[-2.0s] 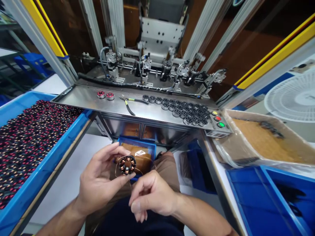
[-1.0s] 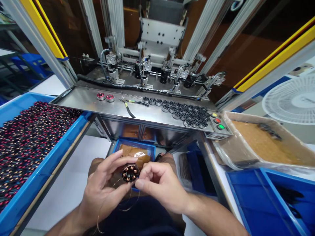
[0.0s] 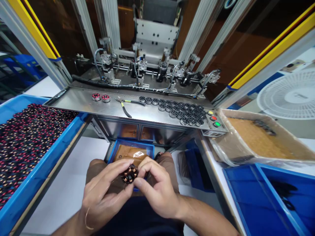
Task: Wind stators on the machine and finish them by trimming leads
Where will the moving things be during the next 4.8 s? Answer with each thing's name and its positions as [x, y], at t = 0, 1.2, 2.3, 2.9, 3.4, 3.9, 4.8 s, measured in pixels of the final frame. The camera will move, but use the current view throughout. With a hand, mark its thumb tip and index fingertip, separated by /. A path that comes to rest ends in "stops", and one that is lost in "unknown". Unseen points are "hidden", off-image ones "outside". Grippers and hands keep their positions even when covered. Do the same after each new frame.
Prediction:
copper-wound stator: [129, 175] [126, 178] [125, 182] [125, 184] [129, 183] [130, 181] [133, 176]
left hand: [129, 181]/[131, 164] [128, 184]/[127, 169] [128, 188]/[130, 171] [130, 188]/[129, 169] [134, 193]/[137, 169] [135, 187]/[126, 174] [114, 186]/[122, 183]
right hand: [136, 179]/[141, 181] [140, 166]/[141, 170] [139, 185]/[135, 182] [136, 201]/[135, 181] [136, 197]/[135, 192] [146, 184]/[140, 183] [146, 171]/[145, 179]

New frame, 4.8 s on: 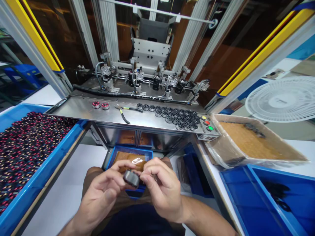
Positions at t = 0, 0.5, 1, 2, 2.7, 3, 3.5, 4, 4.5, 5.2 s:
copper-wound stator: [131, 178] [134, 177] [136, 182] [139, 183] [137, 181] [142, 181] [140, 187] [141, 182] [143, 175] [134, 166]
left hand: [114, 188]/[122, 185] [133, 187]/[136, 175] [136, 193]/[128, 174] [137, 189]/[143, 183] [124, 195]/[126, 159] [139, 178]/[153, 184] [139, 172]/[154, 198] [135, 162]/[152, 185] [140, 187]/[135, 163] [134, 177]/[128, 164]
right hand: [144, 173]/[143, 180] [147, 179]/[143, 182] [143, 172]/[144, 181] [150, 192]/[151, 180] [150, 177]/[148, 179] [154, 181]/[149, 183] [154, 183]/[148, 183] [156, 179]/[151, 183] [156, 169]/[153, 175] [138, 181]/[140, 190]

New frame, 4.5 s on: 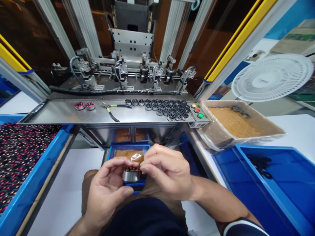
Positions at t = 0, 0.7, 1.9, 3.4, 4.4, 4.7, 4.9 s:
copper-wound stator: [132, 174] [123, 165] [130, 172] [90, 179] [81, 172] [87, 170] [98, 167]
green and black cutting pliers: [112, 109] [112, 109] [112, 109] [112, 109] [126, 105] [131, 185] [137, 190]
left hand: [131, 186]/[123, 162] [124, 177]/[115, 165] [133, 180]/[130, 161] [91, 185]/[89, 169] [85, 176]/[83, 160] [92, 175]/[86, 159] [102, 173]/[96, 156]
right hand: [143, 166]/[141, 172] [127, 181]/[132, 189] [141, 172]/[142, 178] [108, 130]/[113, 123] [124, 99]/[116, 106] [133, 209]/[125, 186] [136, 212]/[126, 181]

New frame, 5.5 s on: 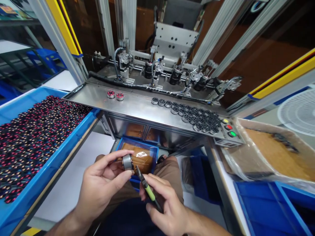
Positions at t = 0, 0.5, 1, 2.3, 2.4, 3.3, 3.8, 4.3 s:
copper-wound stator: [128, 163] [127, 164] [127, 169] [130, 174] [130, 174] [129, 176] [130, 176] [128, 168]
green and black cutting pliers: [149, 190] [150, 187] [149, 192] [150, 193] [150, 193] [149, 194] [150, 194] [160, 183]
left hand: [129, 171]/[127, 152] [127, 171]/[126, 154] [123, 170]/[125, 163] [126, 179]/[128, 171] [125, 178]/[128, 171] [125, 178]/[126, 172] [126, 181]/[129, 173] [125, 173]/[124, 162]
right hand: [151, 206]/[140, 174] [154, 201]/[140, 175] [155, 207]/[141, 175] [155, 208]/[142, 174] [155, 209]/[142, 175] [154, 210]/[140, 176] [155, 208]/[140, 177] [163, 198]/[151, 168]

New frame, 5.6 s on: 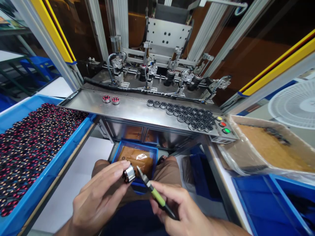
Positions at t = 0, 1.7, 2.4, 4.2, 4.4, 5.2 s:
copper-wound stator: [129, 174] outside hidden hidden hidden hidden
green and black cutting pliers: [156, 193] hidden [134, 103] [130, 107] stops
red-wound stator: [106, 99] [106, 99] [106, 99] [127, 150] [124, 154] [137, 166]
left hand: [124, 179]/[129, 166] outside [24, 143]/[20, 130] [122, 163]/[111, 140] [124, 164]/[114, 143] [138, 176]/[126, 148]

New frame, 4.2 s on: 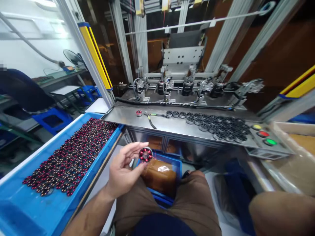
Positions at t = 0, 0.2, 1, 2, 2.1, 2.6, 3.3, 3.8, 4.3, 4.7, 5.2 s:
red-wound stator: [145, 155] [143, 158] [154, 170] [149, 164] [149, 163] [154, 174] [157, 174] [155, 172] [153, 179] [154, 180] [154, 183]
left hand: [141, 165]/[134, 145] [143, 166]/[136, 147] [155, 177]/[144, 151] [151, 172]/[139, 147] [149, 171]/[139, 146] [157, 187]/[146, 153] [156, 183]/[149, 157] [161, 191]/[156, 162] [157, 185]/[153, 166] [158, 189]/[156, 169] [156, 193]/[155, 172]

